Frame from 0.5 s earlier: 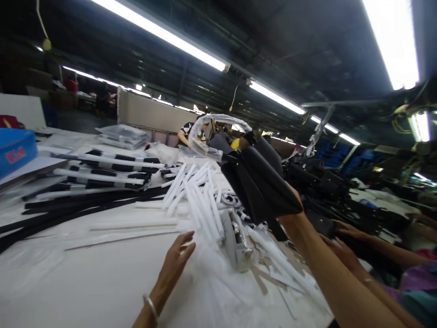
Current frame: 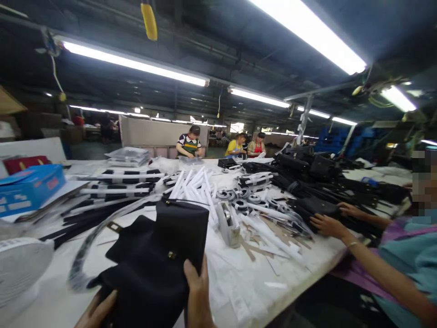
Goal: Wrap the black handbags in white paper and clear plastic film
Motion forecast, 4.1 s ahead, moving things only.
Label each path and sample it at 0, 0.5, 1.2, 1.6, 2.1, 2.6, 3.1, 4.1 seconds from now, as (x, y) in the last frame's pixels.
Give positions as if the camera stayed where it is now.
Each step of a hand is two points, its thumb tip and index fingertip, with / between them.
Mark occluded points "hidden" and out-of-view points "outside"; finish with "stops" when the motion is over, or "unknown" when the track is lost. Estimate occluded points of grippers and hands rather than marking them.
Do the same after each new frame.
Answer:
black handbag: (156, 264) (142, 296) (140, 299) (137, 323) outside (136, 327) (134, 308) (138, 300)
right hand: (189, 258)/(196, 240) outside/(195, 289) (192, 286)/(190, 263) (181, 325)/(161, 313) (184, 327)/(171, 315) (182, 325)/(168, 308) (189, 290)/(176, 283) (158, 323)/(155, 272)

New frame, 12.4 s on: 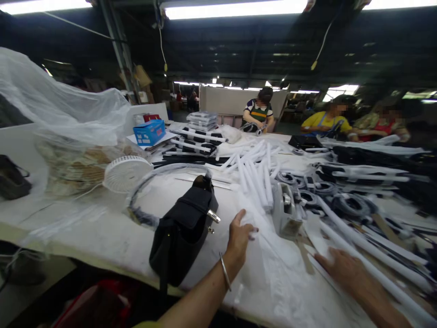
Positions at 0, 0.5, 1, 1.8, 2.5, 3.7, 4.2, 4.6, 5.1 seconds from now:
black handbag: (183, 230) (183, 230) (183, 230) (183, 230) (183, 230) (175, 234) stops
translucent plastic sleeve: (254, 260) (265, 259) (265, 259) (265, 259) outside outside outside outside outside
white paper strip: (327, 244) (315, 237) (312, 233) (316, 250) (316, 250) hidden hidden hidden hidden

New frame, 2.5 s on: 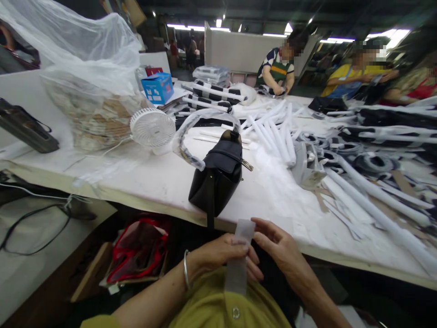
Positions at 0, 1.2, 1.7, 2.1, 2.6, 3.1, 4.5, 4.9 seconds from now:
translucent plastic sleeve: (239, 257) (192, 252) (195, 256) (196, 252) (196, 254) (197, 249) (206, 207) (213, 191)
left hand: (251, 247)/(255, 261) (184, 251)/(182, 257) (187, 256)/(184, 259) (190, 252)/(185, 255) (189, 256)/(183, 259) (190, 246)/(190, 251) (200, 181)/(202, 186) (197, 181)/(202, 185)
right hand: (256, 232)/(252, 224) (194, 224)/(199, 227) (190, 226)/(195, 230) (191, 226)/(195, 231) (192, 225)/(196, 229) (192, 226)/(197, 230) (204, 199)/(204, 205) (200, 186)/(202, 191)

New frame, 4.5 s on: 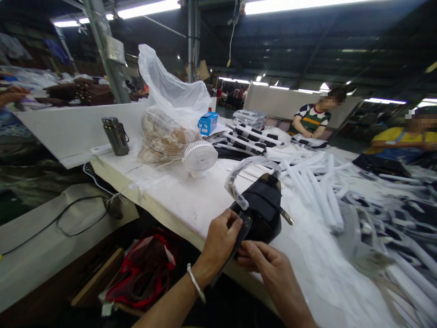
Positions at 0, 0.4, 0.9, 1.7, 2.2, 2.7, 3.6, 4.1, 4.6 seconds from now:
translucent plastic sleeve: (232, 248) (240, 232) (244, 231) (243, 250) (242, 247) (240, 245) (237, 256) (240, 245) (242, 237)
left hand: (240, 220)/(240, 225) (236, 219)/(240, 225) (230, 235)/(244, 226) (241, 207)/(240, 201) (251, 209)/(244, 215) (250, 210)/(245, 216) (252, 217)/(253, 212) (242, 216)/(235, 221) (248, 236)/(236, 241)
right hand: (246, 243)/(239, 248) (245, 228)/(238, 231) (249, 225)/(242, 234) (249, 227)/(245, 239) stops

